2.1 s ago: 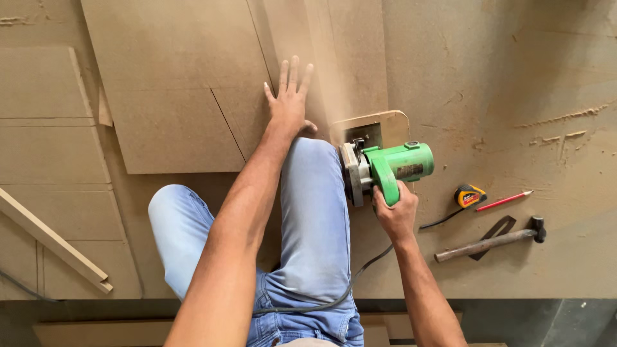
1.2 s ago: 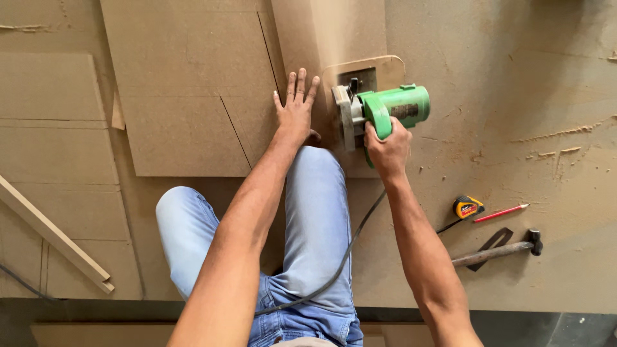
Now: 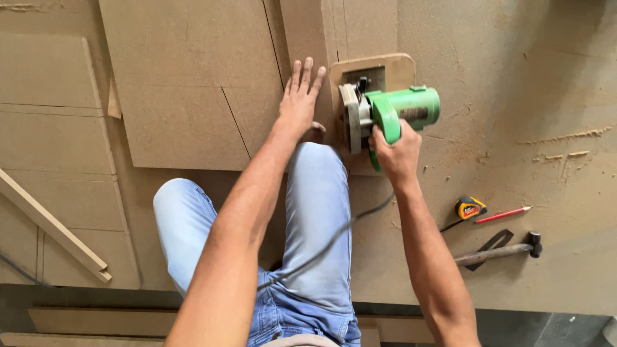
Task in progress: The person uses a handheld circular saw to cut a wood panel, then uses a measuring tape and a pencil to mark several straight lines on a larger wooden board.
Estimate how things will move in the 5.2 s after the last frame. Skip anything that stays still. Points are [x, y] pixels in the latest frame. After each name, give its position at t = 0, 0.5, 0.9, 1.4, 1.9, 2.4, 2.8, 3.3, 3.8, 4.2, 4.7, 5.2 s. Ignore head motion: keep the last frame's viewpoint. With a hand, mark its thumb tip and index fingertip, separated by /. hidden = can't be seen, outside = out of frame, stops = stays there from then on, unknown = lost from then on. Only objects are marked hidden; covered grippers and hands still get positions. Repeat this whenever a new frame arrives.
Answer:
green circular saw: [385, 108] [381, 102] [375, 73] [374, 15] outside outside outside outside outside outside outside outside
left hand: [320, 133]/[321, 68] [315, 53]/outside [315, 54]/outside [318, 51]/outside [301, 31]/outside [320, 36]/outside [321, 35]/outside [318, 34]/outside [320, 36]/outside [321, 38]/outside [319, 41]/outside [320, 42]/outside
right hand: [377, 126]/[379, 131] [371, 123]/[377, 126] [364, 92]/[368, 95] [363, 32]/[364, 37] outside [369, 12]/[371, 19] [368, 6]/[373, 10] outside outside outside outside outside

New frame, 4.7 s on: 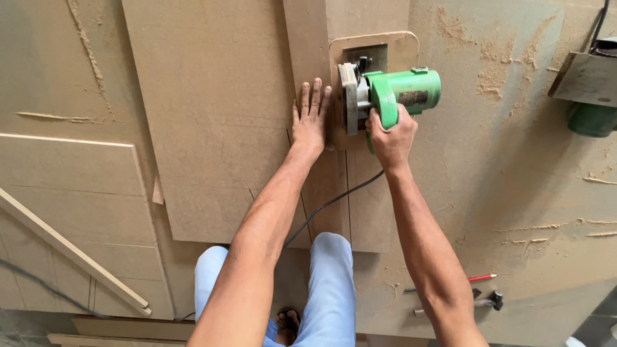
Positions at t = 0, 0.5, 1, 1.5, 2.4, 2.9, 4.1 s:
green circular saw: [385, 91] [382, 70] [385, 104] [385, 100] [384, 66] [388, 107] [392, 82]
right hand: [374, 109]/[377, 110] [371, 86]/[375, 88] [377, 125]/[378, 128] [375, 121]/[379, 121] [372, 83]/[376, 86] [377, 126]/[380, 130] [381, 100]/[383, 103]

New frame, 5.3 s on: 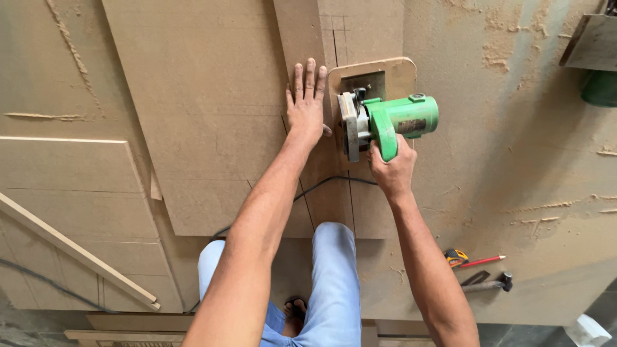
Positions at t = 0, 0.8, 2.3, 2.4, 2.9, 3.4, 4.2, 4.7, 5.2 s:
green circular saw: [383, 116] [387, 114] hidden outside [84, 293] [75, 232] [73, 220] stops
long wooden guide plank: [301, 48] [301, 48] [301, 48] [301, 48] [301, 48] [301, 48] [301, 48] [301, 48] [398, 151]
right hand: [374, 141]/[378, 140] [381, 140]/[388, 139] [329, 298]/[323, 280] [338, 287]/[331, 272] [388, 242]/[382, 234] [452, 274]/[449, 262] [407, 218]/[400, 217] [385, 229]/[383, 220] [420, 220]/[416, 226]

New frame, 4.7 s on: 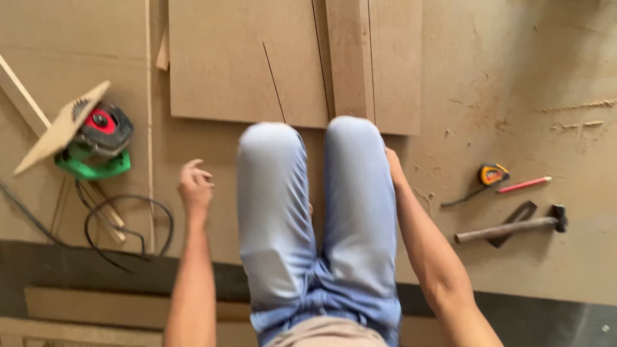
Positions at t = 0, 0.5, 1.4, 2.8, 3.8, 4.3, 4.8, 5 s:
large MDF panel: [289, 60] [289, 60] [289, 60] [311, 91] [304, 95] [309, 98] [311, 90] [316, 89]
long wooden guide plank: [349, 58] [378, 85] [546, 221] [522, 267] stops
left hand: [196, 170]/[202, 163] [269, 128]/[274, 142] [309, 92]/[308, 106] [277, 127]/[279, 133] [288, 121]/[284, 120] [286, 123]/[286, 122] [284, 120]/[286, 122] [286, 117]/[288, 120]
right hand: [370, 154]/[369, 154] [401, 152]/[399, 170] [534, 264]/[511, 282] [409, 144]/[435, 147] [410, 140]/[430, 135] stops

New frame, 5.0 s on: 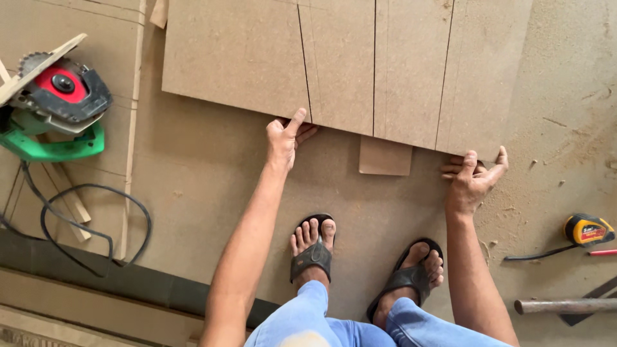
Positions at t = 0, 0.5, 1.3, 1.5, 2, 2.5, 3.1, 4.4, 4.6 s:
large MDF panel: [342, 63] [340, 60] [344, 54] [345, 52] [344, 49] [345, 51] [344, 54] [344, 68] [343, 69]
right hand: [470, 153]/[500, 146] [474, 151]/[506, 141] [475, 149]/[508, 138] [475, 148]/[508, 138] [475, 146]/[508, 136] [476, 147]/[508, 136] [476, 149]/[510, 138] stops

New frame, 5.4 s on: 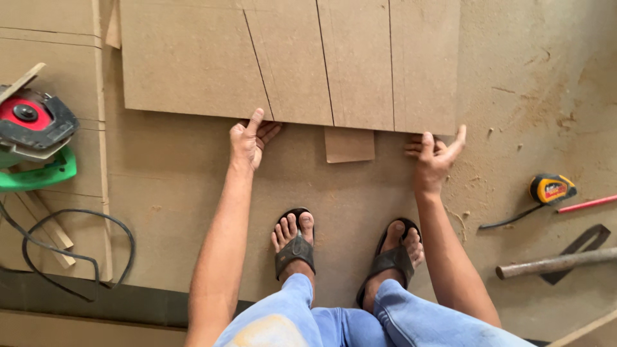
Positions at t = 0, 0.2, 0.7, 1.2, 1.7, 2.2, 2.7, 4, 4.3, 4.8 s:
large MDF panel: [289, 60] [293, 56] [311, 50] [366, 45] [377, 43] [379, 36] [364, 51] [346, 74] [335, 61] [344, 51]
left hand: [259, 111]/[263, 114] [261, 109]/[264, 113] [275, 106]/[276, 111] [334, 102]/[340, 110] [206, 96]/[202, 104] [256, 124]/[250, 141] [277, 107]/[267, 124] [283, 119]/[277, 129] [240, 83]/[236, 84] [280, 105]/[280, 110]
right hand: [429, 137]/[461, 126] [429, 141]/[423, 139] [430, 108]/[423, 116] [499, 78]/[494, 81] [519, 69]/[507, 67] [514, 67]/[499, 78] [405, 105]/[397, 118] [458, 112]/[455, 123] [493, 80]/[489, 95] [500, 81]/[534, 70]

